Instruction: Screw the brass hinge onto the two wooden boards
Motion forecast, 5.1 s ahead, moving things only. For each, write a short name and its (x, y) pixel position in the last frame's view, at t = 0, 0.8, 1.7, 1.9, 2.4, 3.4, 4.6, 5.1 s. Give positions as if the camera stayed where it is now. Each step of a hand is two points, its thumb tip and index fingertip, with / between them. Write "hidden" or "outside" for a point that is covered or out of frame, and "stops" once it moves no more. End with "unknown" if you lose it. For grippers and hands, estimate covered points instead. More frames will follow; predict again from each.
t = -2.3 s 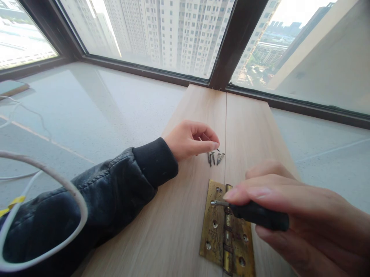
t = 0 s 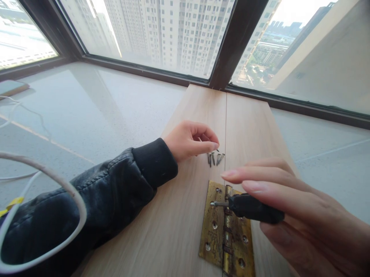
black-handled screwdriver: (249, 207) (250, 207) (250, 212) (255, 208) (252, 204) (255, 204) (255, 199) (253, 199)
right hand: (268, 227)/(244, 190) (267, 226)/(241, 184) (252, 233)/(247, 195) (251, 226)/(263, 194) (250, 219)/(260, 191) (257, 214)/(264, 192) (255, 218)/(271, 188) (251, 214)/(274, 189)

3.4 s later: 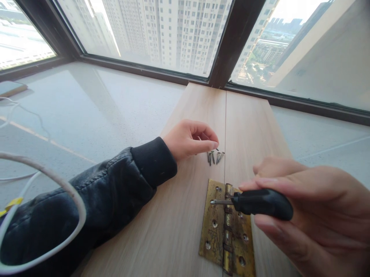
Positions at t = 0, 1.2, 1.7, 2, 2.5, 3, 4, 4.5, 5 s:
right hand: (255, 212)/(263, 189) (254, 216)/(269, 185) (249, 212)/(272, 187) (245, 215)/(244, 188) (271, 219)/(253, 188) (255, 218)/(249, 183) (251, 206)/(260, 183) (252, 219)/(260, 190) (246, 204)/(275, 190)

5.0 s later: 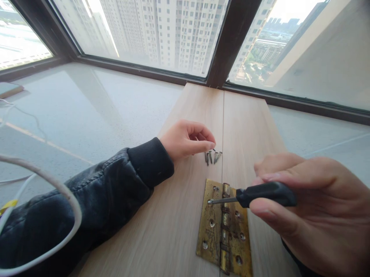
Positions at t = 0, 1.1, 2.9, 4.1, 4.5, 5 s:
black-handled screwdriver: (253, 197) (255, 199) (289, 184) (278, 197) stops
small metal screw: hidden hidden (213, 163) (216, 229) stops
left hand: (215, 147)/(213, 145) (215, 147)/(212, 145) (217, 163)/(221, 161) (215, 226)/(216, 232) (214, 232)/(208, 242) (205, 226)/(207, 242)
right hand: (243, 203)/(271, 189) (255, 214)/(272, 187) (316, 160)/(307, 152) (295, 170)/(279, 164) (290, 173)/(277, 166) (285, 172)/(274, 167)

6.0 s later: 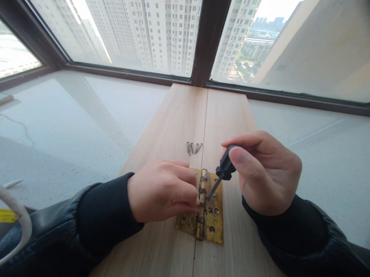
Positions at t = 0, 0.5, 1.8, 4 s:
black-handled screwdriver: (224, 168) (225, 169) (219, 183) (201, 201)
left hand: (202, 205)/(195, 211) (203, 207)/(200, 209) (196, 207)/(196, 202) (204, 208)/(198, 207)
right hand: (230, 149)/(225, 147) (228, 149)/(224, 147) (219, 180)/(217, 156) unknown

